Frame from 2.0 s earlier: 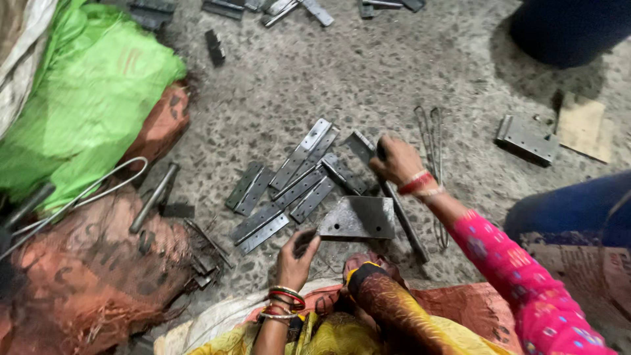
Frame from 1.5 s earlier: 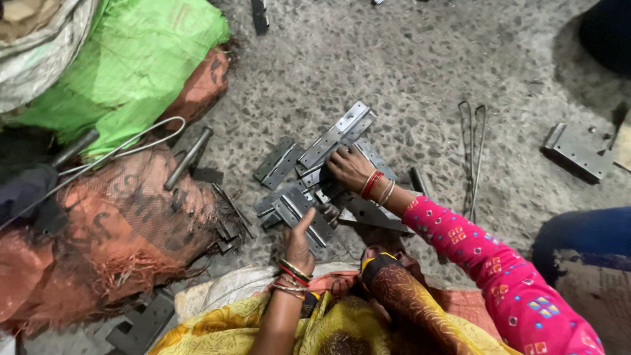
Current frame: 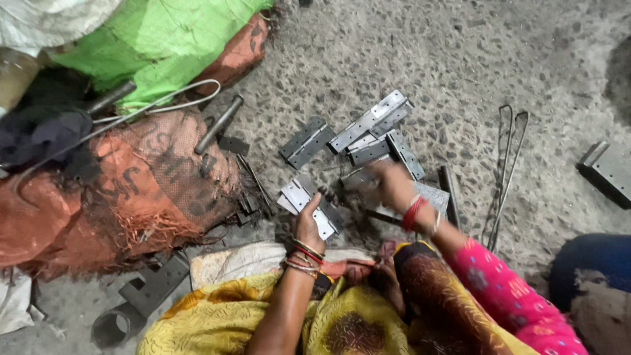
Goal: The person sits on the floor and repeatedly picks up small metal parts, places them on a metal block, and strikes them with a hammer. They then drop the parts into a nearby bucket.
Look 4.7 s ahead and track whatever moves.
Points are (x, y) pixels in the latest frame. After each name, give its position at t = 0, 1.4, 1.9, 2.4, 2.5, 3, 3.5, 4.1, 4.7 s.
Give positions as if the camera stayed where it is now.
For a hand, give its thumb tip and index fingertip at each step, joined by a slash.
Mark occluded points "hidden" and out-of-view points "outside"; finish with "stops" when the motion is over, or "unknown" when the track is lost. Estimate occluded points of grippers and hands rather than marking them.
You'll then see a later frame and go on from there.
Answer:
stack of steel hinges: (309, 207) (324, 210) (320, 210) (321, 210) (320, 210) (322, 208) (327, 212) (329, 208) (381, 181)
shiny steel hinge: (385, 110) (385, 110) (385, 110) (385, 110) (385, 110) (385, 110) (397, 119) (382, 142) hidden
left hand: (315, 196)/(314, 191) (333, 199)/(325, 194) (317, 194)/(320, 191) (323, 199)/(320, 197) (323, 200)/(320, 198) (321, 195)/(319, 194) (329, 202)/(322, 195) (314, 195)/(325, 190) (410, 200)/(398, 184)
right hand: (366, 186)/(367, 169) (377, 176)/(367, 162) (364, 182)/(365, 177) (359, 134)/(349, 118) (359, 136)/(354, 125) (369, 155)/(371, 150) (385, 133)/(409, 134) (399, 171)/(392, 162) (451, 227)/(465, 215)

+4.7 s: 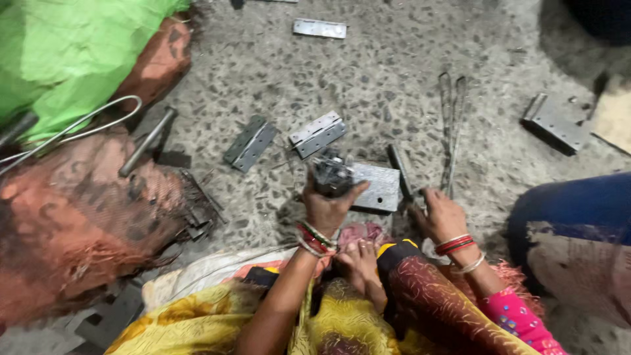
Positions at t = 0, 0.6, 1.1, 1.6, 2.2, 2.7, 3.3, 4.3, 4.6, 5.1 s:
metal striking rod: (405, 183) (437, 157) (375, 184) (403, 158) (406, 161) (415, 177) stops
stack of steel hinges: (331, 173) (370, 176) (365, 177) (363, 175) (363, 175) (359, 176) outside hidden hidden hidden
silver steel hinge: (317, 134) (317, 134) (317, 134) (317, 134) (317, 134) (317, 134) (317, 134) (312, 141) (314, 127) (245, 183)
left hand: (361, 187)/(348, 173) (385, 186)/(363, 158) (383, 188)/(362, 165) (382, 185)/(360, 158) (380, 186)/(359, 159) (352, 172)/(358, 170) (394, 174)/(411, 164) (260, 150)/(261, 143) (262, 152)/(263, 146) (239, 167)/(243, 161)
right hand: (409, 207)/(422, 193) (453, 192)/(442, 195) (410, 211)/(406, 204) (431, 197)/(424, 192) (425, 189)/(424, 197) (394, 199)/(390, 193) outside (335, 143)/(327, 132) (322, 129)/(325, 126) (258, 141)/(241, 127)

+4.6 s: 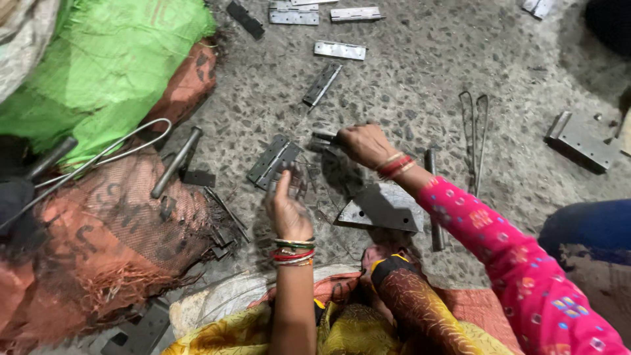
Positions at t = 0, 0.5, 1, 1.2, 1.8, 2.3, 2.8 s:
dark greenish steel hinge: (273, 162) (266, 163) (288, 139) (291, 189) (298, 191) (314, 193) (377, 204)
silver steel hinge: (329, 141) (261, 198) (272, 194) (291, 191) (298, 193) (314, 195) (377, 204)
steel hinge with protruding pin: (322, 85) (322, 85) (322, 85) (322, 85) (317, 89) (313, 188) (381, 202)
left hand: (283, 172)/(283, 165) (257, 185)/(261, 179) (258, 175)/(265, 170) (283, 173)/(288, 168) (288, 174)/(291, 170) (311, 178)/(315, 172) (392, 195)/(385, 185)
right hand: (340, 146)/(343, 142) (275, 158)/(259, 145) (289, 149)/(293, 143) (304, 135)/(313, 136) (331, 87)/(330, 80) (344, 148)/(348, 149) (430, 225)/(445, 222)

